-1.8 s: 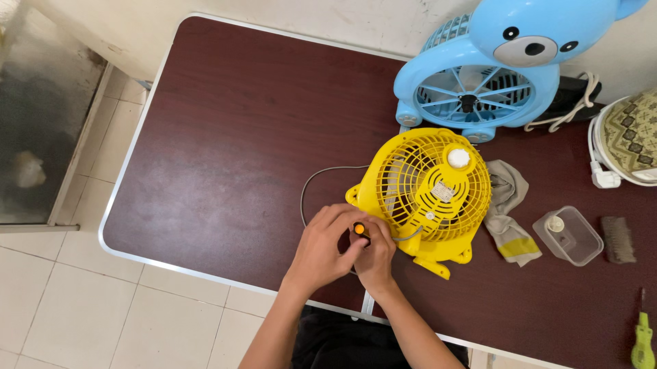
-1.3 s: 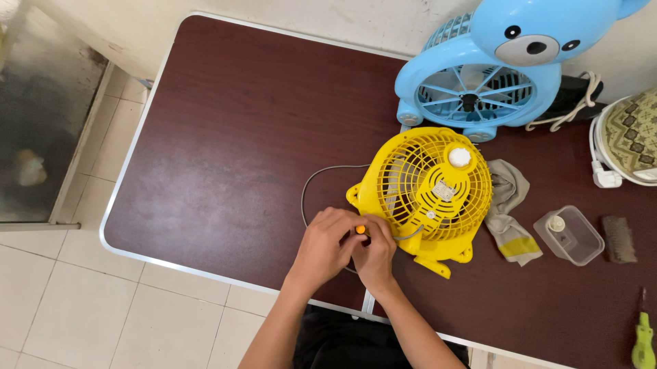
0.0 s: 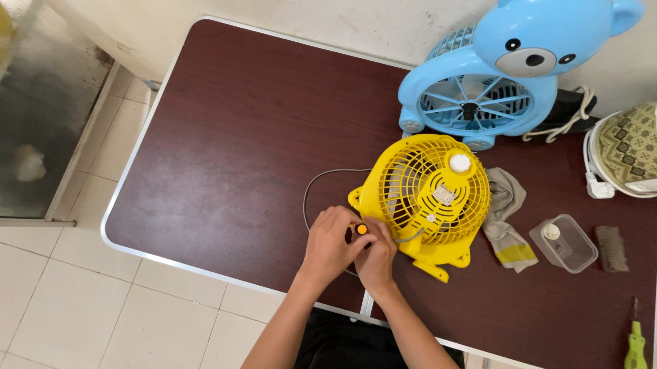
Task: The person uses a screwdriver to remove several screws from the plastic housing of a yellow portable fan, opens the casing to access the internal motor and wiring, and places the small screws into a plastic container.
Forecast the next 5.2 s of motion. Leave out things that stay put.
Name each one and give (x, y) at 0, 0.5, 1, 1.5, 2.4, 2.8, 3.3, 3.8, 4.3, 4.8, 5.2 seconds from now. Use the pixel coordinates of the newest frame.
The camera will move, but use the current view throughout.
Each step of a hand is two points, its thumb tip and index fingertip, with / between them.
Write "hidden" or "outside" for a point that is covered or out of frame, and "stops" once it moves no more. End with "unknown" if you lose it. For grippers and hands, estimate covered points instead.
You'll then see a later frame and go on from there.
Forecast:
orange and black screwdriver: (361, 230) (345, 219) (343, 207) (381, 182) (358, 194) (360, 210) (364, 190) (363, 195) (364, 209) (369, 222) (366, 220)
yellow fan body with blades and rear grille: (427, 197) (428, 198) (428, 199) (432, 198) (433, 211) (434, 214) (439, 212) stops
left hand: (373, 237)/(357, 224) (346, 219)/(341, 205) (347, 209)/(350, 198) (395, 186)/(388, 167) (370, 193)/(364, 181) (378, 223)/(369, 208) (378, 193)/(372, 183) (380, 202)/(372, 196) (382, 219)/(369, 215) (388, 233)/(372, 228) (383, 226)/(370, 223)
right hand: (357, 234)/(359, 222) (354, 234)/(363, 226) (359, 247)/(365, 229) (406, 212)/(451, 171) (409, 226)/(453, 178) (418, 246)/(444, 189) (403, 237)/(439, 188) (407, 243)/(437, 189) (418, 254)/(434, 194) (413, 232)/(438, 198) (414, 232)/(437, 198)

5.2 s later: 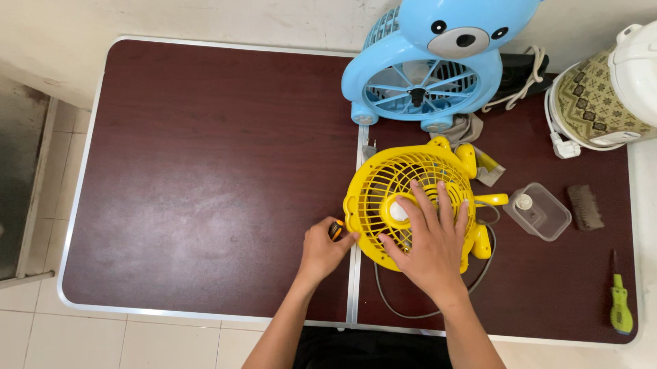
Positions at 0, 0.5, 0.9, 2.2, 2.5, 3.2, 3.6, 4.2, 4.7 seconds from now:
orange and black screwdriver: (337, 230) (331, 198) (302, 235) (320, 224) stops
yellow fan body with blades and rear grille: (410, 206) (412, 206) (418, 211) (450, 210) (470, 212) (510, 224) (516, 228) stops
yellow spoked fan front cover: hidden hidden hidden (397, 200) (425, 203) (477, 211) (485, 213) (491, 219) (473, 210)
left hand: (355, 232)/(343, 231) (328, 210)/(323, 189) (340, 214)/(334, 191) (387, 209)/(392, 184) (419, 205)/(414, 171) (495, 209)/(489, 164) (506, 211)/(503, 168) (512, 208)/(500, 168) (491, 194)/(479, 159)
right hand: (383, 237)/(400, 200) (381, 245)/(401, 198) (392, 261)/(407, 193) (430, 235)/(453, 192) (466, 225)/(500, 186) (524, 238)/(553, 206) (520, 243)/(551, 212) (520, 223)/(535, 212) (497, 238)/(543, 211)

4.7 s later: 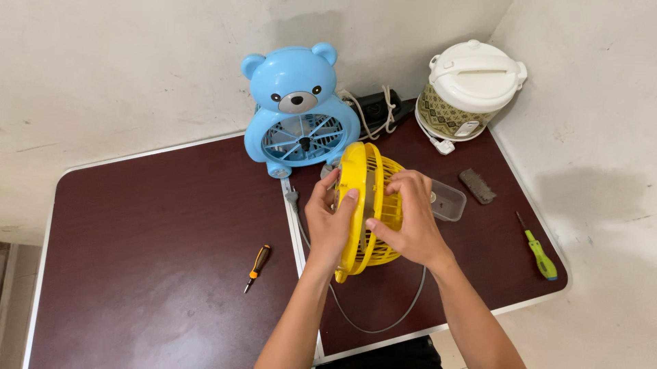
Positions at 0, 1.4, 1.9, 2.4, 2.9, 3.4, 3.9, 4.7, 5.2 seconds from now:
yellow fan body with blades and rear grille: (381, 208) (375, 205) (380, 203) (384, 202) (398, 199) (395, 201) (395, 201) (391, 199) (393, 191)
yellow spoked fan front cover: (350, 208) (306, 205) (306, 204) (299, 204) (289, 206) (276, 210) (267, 216) (265, 222) (270, 226)
left hand: (353, 191)/(341, 170) (293, 200)/(278, 177) (298, 222)/(268, 186) (282, 228)/(261, 194) (261, 233)/(241, 201) (246, 239)/(229, 210) (231, 246)/(223, 221) (231, 253)/(223, 233) (243, 254)/(225, 244)
right hand: (368, 222)/(389, 190) (372, 213)/(383, 183) (385, 216)/(385, 180) (408, 208)/(405, 175) (434, 204)/(440, 172) (444, 208)/(453, 178) (446, 215)/(454, 189) (394, 229)/(390, 222) (384, 224)/(380, 218)

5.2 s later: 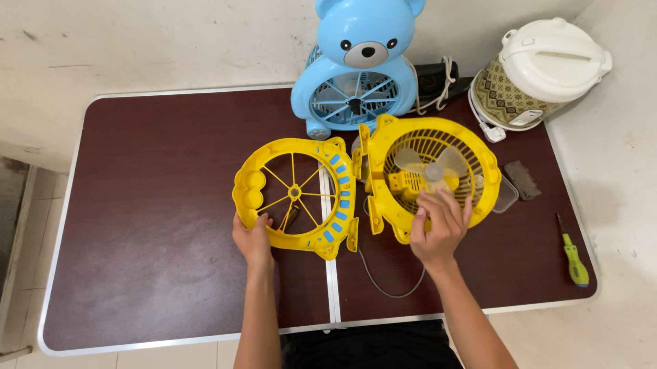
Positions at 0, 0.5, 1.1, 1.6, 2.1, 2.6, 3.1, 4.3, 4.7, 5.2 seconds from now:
left hand: (265, 216)/(248, 203) (272, 218)/(238, 202) (372, 222)/(371, 217) (369, 217)/(370, 212) (365, 220)/(368, 217) (358, 219)/(360, 213) (356, 212)/(364, 196) (359, 222)/(362, 214) (362, 224)/(366, 215) (361, 229)/(363, 225)
right hand: (422, 208)/(418, 202) (429, 205)/(425, 199) (388, 241)/(388, 230) (382, 221)/(389, 218) (375, 225)/(381, 210) (374, 222)/(382, 209) (379, 222)/(387, 215) (374, 221)/(375, 211) (372, 221)/(378, 212) (369, 228)/(371, 223)

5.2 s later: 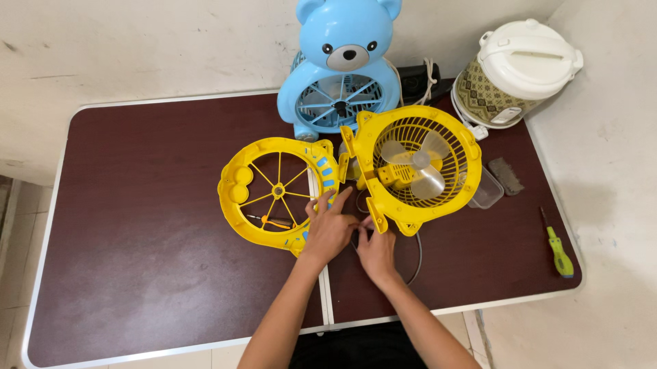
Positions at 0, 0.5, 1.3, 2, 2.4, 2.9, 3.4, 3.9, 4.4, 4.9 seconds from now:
clear plastic container: (488, 189) (488, 189) (488, 189) (501, 193) (522, 221) (512, 234) (513, 230) (504, 239) stops
left hand: (354, 228)/(357, 224) (344, 221)/(345, 213) (484, 207)/(488, 200) (495, 210)/(502, 203) (520, 236)/(540, 214) (512, 253)/(530, 214) (514, 249)/(528, 207) (525, 241)/(533, 199) (401, 207)/(398, 177) (310, 210)/(305, 194)
right hand: (362, 228)/(364, 223) (347, 228)/(350, 223) (492, 209)/(495, 205) (506, 218)/(504, 211) (523, 251)/(522, 243) (532, 246)/(533, 242) (540, 238)/(535, 229) (536, 214)/(537, 200) (407, 196)/(404, 179) (330, 209)/(342, 177)

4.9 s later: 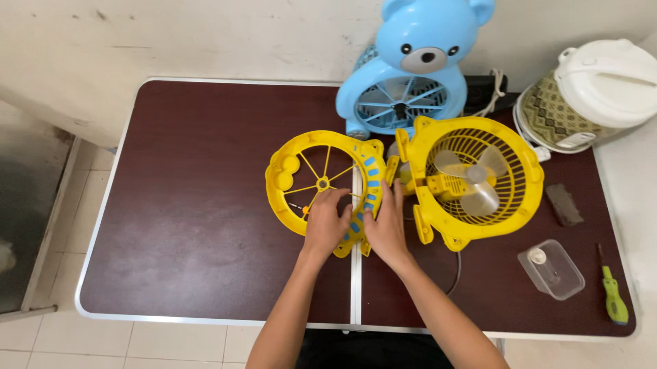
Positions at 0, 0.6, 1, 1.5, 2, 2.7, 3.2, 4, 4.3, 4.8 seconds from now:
yellow spoked fan front cover: (323, 184) (309, 192) (297, 203) (289, 205) (291, 207) (286, 208) (287, 207) (302, 187) (307, 201) (294, 171)
left hand: (349, 208)/(346, 191) (353, 209)/(350, 191) (334, 203)/(335, 192) (334, 192)/(330, 184) (334, 186)/(324, 177) (341, 196)/(329, 180) (339, 199)/(335, 183) (347, 179)/(352, 171) (353, 183)/(355, 172) (340, 182)/(346, 169)
right hand: (368, 209)/(385, 179) (366, 200)/(380, 173) (367, 195)/(377, 176) (361, 185)/(358, 172) (362, 191)/(362, 175) (361, 197)/(365, 178) (382, 183)/(365, 178) (373, 175)/(361, 169) (372, 173)/(354, 162) (377, 178)/(366, 174)

